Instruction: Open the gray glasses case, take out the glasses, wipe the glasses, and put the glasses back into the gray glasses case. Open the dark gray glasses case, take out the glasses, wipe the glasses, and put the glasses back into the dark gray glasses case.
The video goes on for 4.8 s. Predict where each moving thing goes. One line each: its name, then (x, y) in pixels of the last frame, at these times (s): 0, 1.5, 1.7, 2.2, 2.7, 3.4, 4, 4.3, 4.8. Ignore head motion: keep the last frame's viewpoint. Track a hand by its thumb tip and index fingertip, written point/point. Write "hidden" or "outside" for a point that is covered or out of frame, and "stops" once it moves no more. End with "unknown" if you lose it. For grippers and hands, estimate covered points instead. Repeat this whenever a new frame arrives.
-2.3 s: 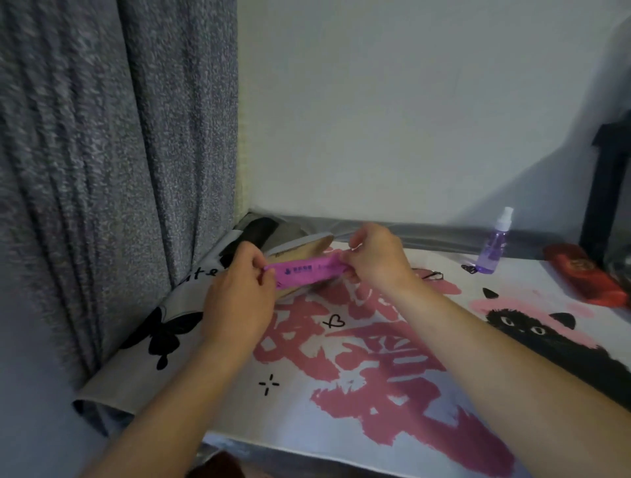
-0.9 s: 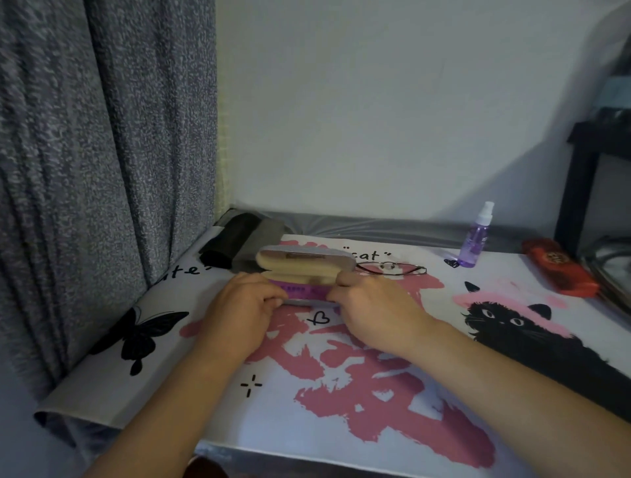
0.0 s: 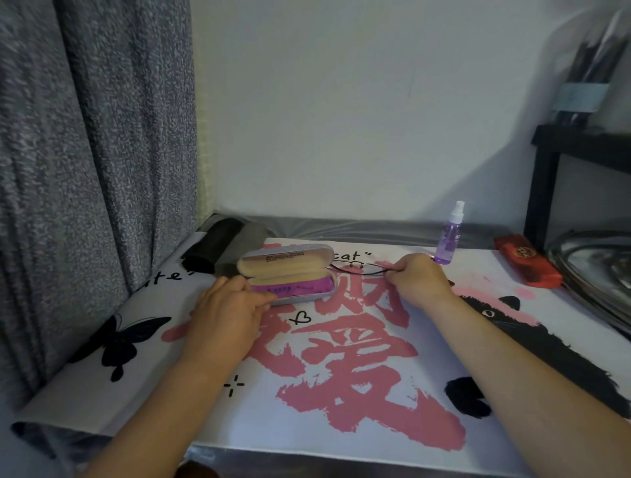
light gray oval glasses case: (287, 276) (300, 278) (299, 280) (294, 287) (298, 290) (495, 262) (498, 256) stops
thin black-framed glasses: (361, 267) (293, 287) (293, 287) (293, 287) hidden hidden hidden hidden hidden
dark gray rectangular glasses case: (242, 245) (242, 245) (242, 245) (242, 245) (242, 245) (242, 245) (242, 245) (245, 244) (300, 268)
left hand: (264, 308)/(277, 292) (262, 299)/(265, 298) (259, 290)/(251, 282) (222, 285)/(233, 261) (237, 289)/(251, 277) (333, 292)/(340, 291) (300, 269)/(304, 263) (252, 270)/(238, 248) (264, 262)/(278, 245)
right hand: (392, 271)/(391, 282) (305, 246)/(308, 245) (316, 250)/(305, 256) (314, 271)/(304, 256) (312, 305)/(308, 270) (498, 278)/(520, 265) (450, 268)/(452, 266) (356, 285)/(354, 283) (342, 274)/(345, 251)

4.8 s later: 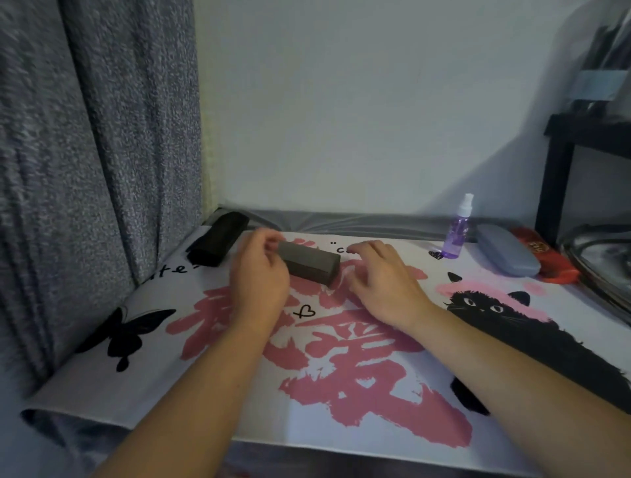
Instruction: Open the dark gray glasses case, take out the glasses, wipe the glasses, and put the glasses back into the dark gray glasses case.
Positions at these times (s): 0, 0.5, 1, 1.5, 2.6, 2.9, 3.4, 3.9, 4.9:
dark gray rectangular glasses case: (304, 261) (313, 286) (317, 291) (319, 292) (319, 293) (295, 272) (296, 265) stops
clear-framed glasses: hidden hidden hidden (314, 278) (318, 269) (328, 241) (317, 280) (317, 290) (435, 291)
left hand: (268, 255)/(282, 239) (295, 279)/(302, 250) (286, 298)/(286, 243) (284, 298)/(286, 239) (282, 296)/(283, 253) (262, 276)/(267, 243) (291, 289)/(293, 291) (295, 287)/(296, 291) (357, 248)/(364, 252)
right hand: (346, 268)/(349, 245) (335, 296)/(324, 261) (347, 272)/(338, 261) (344, 263)/(336, 260) (361, 260)/(362, 264) (370, 245)/(371, 251) (355, 283)/(357, 277) (347, 293)/(349, 289) (479, 261)/(473, 269)

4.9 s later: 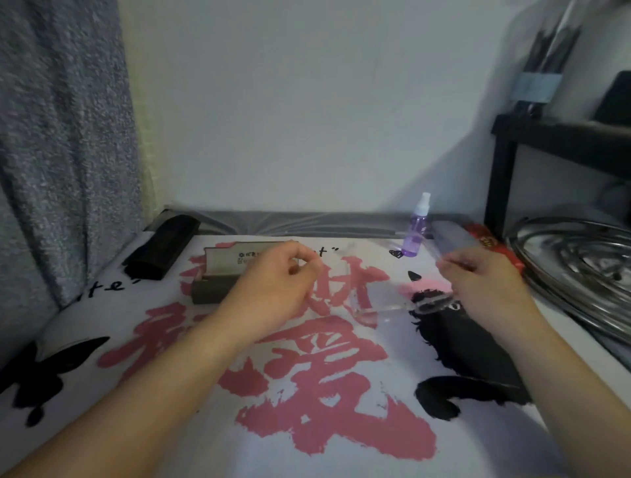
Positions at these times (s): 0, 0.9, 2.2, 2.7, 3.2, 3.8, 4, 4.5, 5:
dark gray rectangular glasses case: (232, 277) (255, 280) (254, 279) (235, 268) (216, 257) (213, 258) (214, 259) (194, 265) (194, 265)
clear-framed glasses: (399, 301) (426, 284) stops
yellow cleaning cloth: hidden hidden (253, 275) (293, 234) (284, 243) (289, 254) (301, 248) (300, 256) (287, 264)
left hand: (318, 257)/(326, 261) (222, 277)/(232, 268) (230, 301)/(236, 286) (204, 280)/(204, 271) (207, 283)/(190, 280) (188, 267)/(183, 271) (179, 267)/(181, 269) (300, 254)/(294, 243) (279, 238)/(288, 249)
right hand: (440, 262)/(434, 271) (297, 258)/(281, 265) (297, 265)/(294, 275) (310, 224)/(309, 226) (307, 231)/(300, 227) (300, 225)/(292, 229) (305, 209)/(296, 213) (303, 208)/(293, 216) (293, 226)/(290, 215)

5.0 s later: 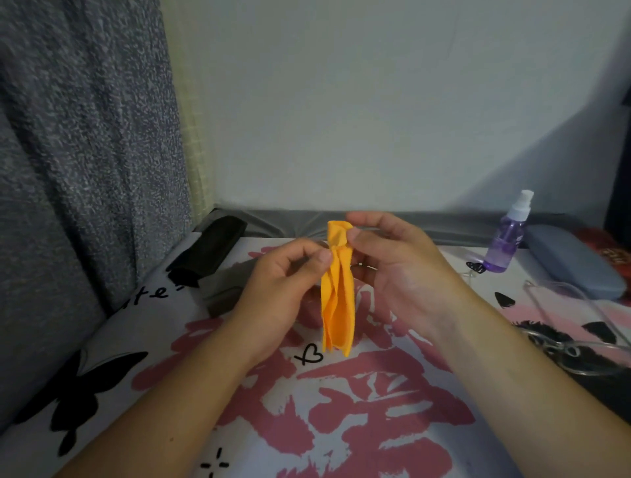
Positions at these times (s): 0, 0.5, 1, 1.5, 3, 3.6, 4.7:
clear-framed glasses: (559, 345) (559, 345) (559, 345) (559, 345) (401, 267) (404, 280) (380, 248)
yellow cleaning cloth: (338, 288) (326, 303) (327, 261) (259, 291) (253, 292) stops
purple spray bottle: (508, 236) (508, 236) (508, 236) (508, 236) (508, 236) (508, 236) (399, 313)
left hand: (329, 252)/(340, 265) (321, 251)/(331, 257) (270, 227)/(281, 231) (204, 253)/(213, 242) (341, 259)/(351, 262) (334, 263)/(345, 259) (318, 246)/(329, 242)
right hand: (346, 236)/(343, 222) (320, 237)/(327, 260) (379, 228)/(370, 233) (316, 304)/(297, 312) (451, 229)/(455, 249) (531, 205)/(544, 196) (411, 277)/(386, 275)

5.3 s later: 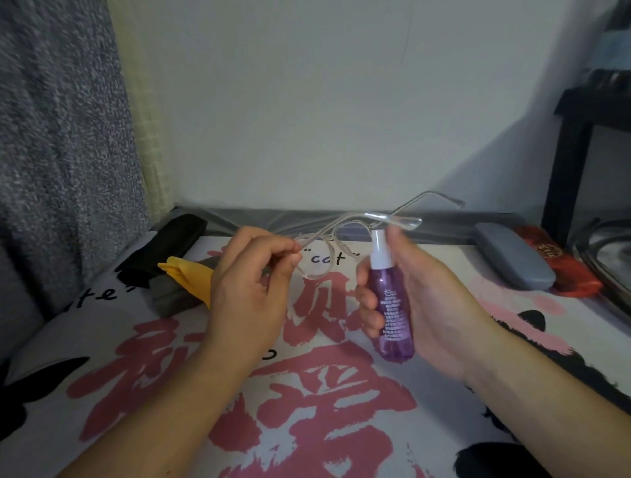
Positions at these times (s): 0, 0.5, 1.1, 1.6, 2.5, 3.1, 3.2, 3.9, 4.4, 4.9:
clear-framed glasses: (330, 241) (355, 267) (362, 348) (362, 341) (350, 287) (360, 444) (361, 446) (353, 443) (262, 439) (226, 436)
purple spray bottle: (390, 301) (439, 319) (472, 432) (507, 400) outside hidden hidden hidden (518, 295) (474, 297)
left hand: (290, 251)/(295, 247) (324, 284)/(325, 285) (318, 362)/(326, 363) (319, 360)/(325, 361) (278, 349)/(292, 339) outside outside outside/(275, 473) outside/(173, 464) (130, 416)/(136, 430)
right hand: (382, 230)/(358, 285) (387, 230)/(402, 306) (378, 313)/(419, 390) (417, 276)/(453, 361) (493, 284)/(477, 423) outside outside outside (471, 267)/(477, 254) (475, 243)/(516, 217)

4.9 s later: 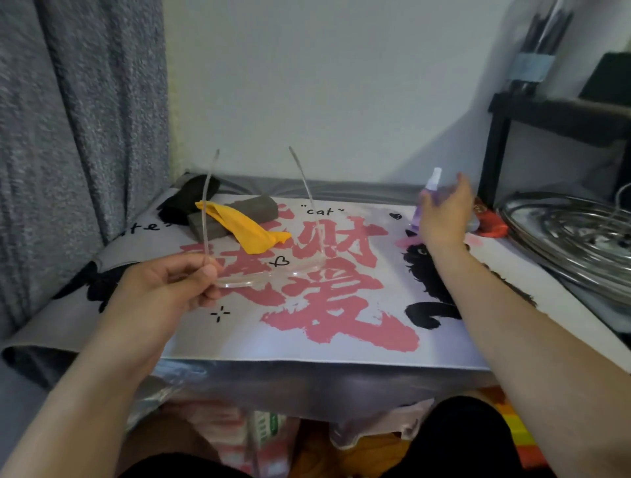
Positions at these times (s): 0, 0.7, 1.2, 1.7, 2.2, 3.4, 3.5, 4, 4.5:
clear-framed glasses: (273, 277) (193, 299) (206, 327) (271, 374) (281, 412) (308, 443) (306, 447) (274, 434) outside
yellow cleaning cloth: (245, 229) (245, 229) (236, 222) (325, 333) (248, 393) (252, 443) (250, 445) (243, 442) (241, 477)
left hand: (213, 268)/(223, 267) (125, 287)/(133, 284) (146, 300)/(153, 294) (201, 312)/(210, 311) (233, 324)/(239, 332) (274, 351)/(281, 347) (270, 351)/(284, 345) (232, 339)/(244, 339) (251, 364)/(269, 359)
right hand: (423, 192)/(450, 175) (271, 233)/(265, 254) (256, 209)/(257, 218) (281, 240)/(279, 256) (242, 348)/(247, 324) (247, 384)/(241, 387) (252, 371)/(241, 371) (256, 405)/(235, 403) (224, 461)/(227, 451)

